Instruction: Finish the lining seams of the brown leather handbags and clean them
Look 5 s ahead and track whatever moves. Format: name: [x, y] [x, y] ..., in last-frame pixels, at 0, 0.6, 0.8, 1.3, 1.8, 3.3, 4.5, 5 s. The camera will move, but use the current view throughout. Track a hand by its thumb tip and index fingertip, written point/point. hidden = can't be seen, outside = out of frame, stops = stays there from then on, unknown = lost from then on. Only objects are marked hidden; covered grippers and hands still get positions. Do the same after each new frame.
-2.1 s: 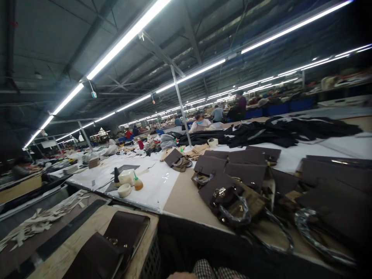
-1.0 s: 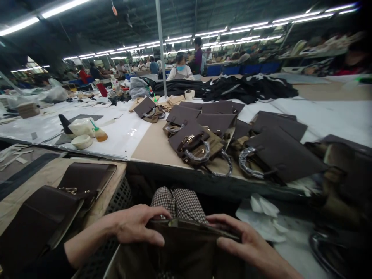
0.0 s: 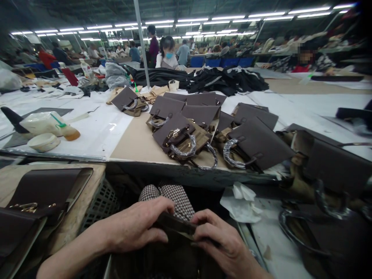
brown leather handbag with olive lining: [166, 256] [173, 255] [172, 256] [171, 255] [169, 249] [173, 253] [163, 258] [154, 250]
left hand: [165, 240]/[176, 215] [190, 230]/[193, 228] [189, 228]/[192, 229] [164, 229]/[165, 230] [162, 221]/[157, 224] [174, 226]/[167, 223] [175, 233]/[174, 212] [148, 227]/[153, 227]
right hand: [199, 238]/[198, 244] [202, 239]/[205, 241] [201, 237]/[206, 239] [201, 235]/[206, 238] [196, 221]/[196, 205] [195, 231]/[189, 231] [181, 230]/[181, 232] [173, 228]/[159, 226]

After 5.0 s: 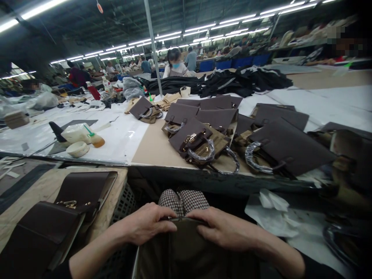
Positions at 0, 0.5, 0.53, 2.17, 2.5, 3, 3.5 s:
brown leather handbag with olive lining: [183, 252] [181, 257] [181, 257] [214, 260] [213, 273] [216, 251] [219, 233]
left hand: [176, 229]/[180, 229] [175, 233]/[173, 234] [175, 234]/[173, 234] [209, 225]/[197, 232] [191, 199]/[191, 206] [181, 247]/[178, 229] [177, 220]/[180, 217]
right hand: [200, 231]/[186, 229] [184, 234]/[193, 238] [184, 234]/[194, 238] [221, 230]/[238, 243] [199, 233]/[187, 222] unknown

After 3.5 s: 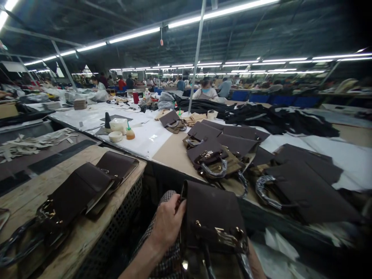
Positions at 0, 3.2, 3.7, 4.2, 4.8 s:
brown leather handbag with olive lining: [214, 231] hidden [192, 205] [169, 194] [164, 194]

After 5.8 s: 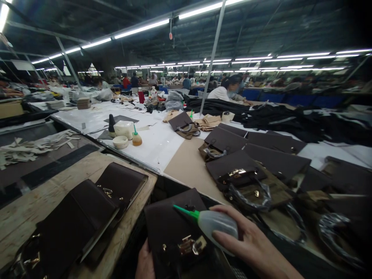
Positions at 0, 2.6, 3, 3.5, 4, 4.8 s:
brown leather handbag with olive lining: [182, 240] [227, 268] outside outside [234, 267] [232, 271]
clear squeeze bottle with green nozzle: [216, 226] [190, 161] stops
white wiping cloth: hidden outside outside [267, 270] [247, 228] [224, 217]
left hand: [161, 239]/[163, 232] [208, 241]/[203, 235] [244, 271]/[236, 255] [227, 242]/[219, 234] [228, 245]/[218, 229] [221, 243]/[211, 226]
right hand: [216, 231]/[212, 213] outside outside [263, 278]/[255, 264] [245, 237]/[239, 236] [225, 225]/[216, 213]

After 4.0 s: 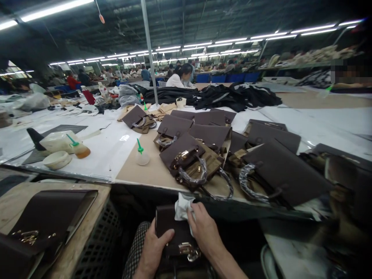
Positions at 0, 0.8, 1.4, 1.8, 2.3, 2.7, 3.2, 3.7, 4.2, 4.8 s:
brown leather handbag with olive lining: [180, 246] [181, 250] [176, 250] [176, 252] [173, 253] [176, 254] [176, 256] [173, 257] [174, 271] outside
white wiping cloth: [184, 207] [165, 206] [167, 205] [171, 231] [191, 223] [167, 222] [163, 229] [204, 225] [205, 225] [164, 236]
left hand: [173, 229]/[169, 215] [170, 229]/[165, 215] [165, 228]/[160, 215] [164, 232]/[160, 219] [160, 230]/[155, 220] [161, 229]/[157, 218] [161, 233]/[156, 218] [154, 236]/[150, 223] [150, 253]/[150, 235] outside/[160, 249]
right hand: [190, 213]/[187, 213] [175, 209]/[168, 201] [176, 211]/[167, 206] [181, 238]/[168, 230] [198, 225]/[189, 227] [179, 220]/[166, 216] [170, 232]/[159, 232] [211, 221]/[203, 224] [211, 235]/[206, 220] [175, 251]/[157, 239]

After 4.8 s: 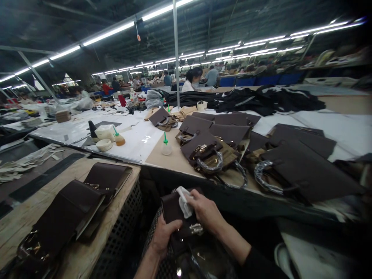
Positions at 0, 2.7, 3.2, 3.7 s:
white wiping cloth: [185, 201] [233, 225] [288, 193] [357, 155]
right hand: [193, 213]/[179, 203] [228, 232]/[221, 221] unknown

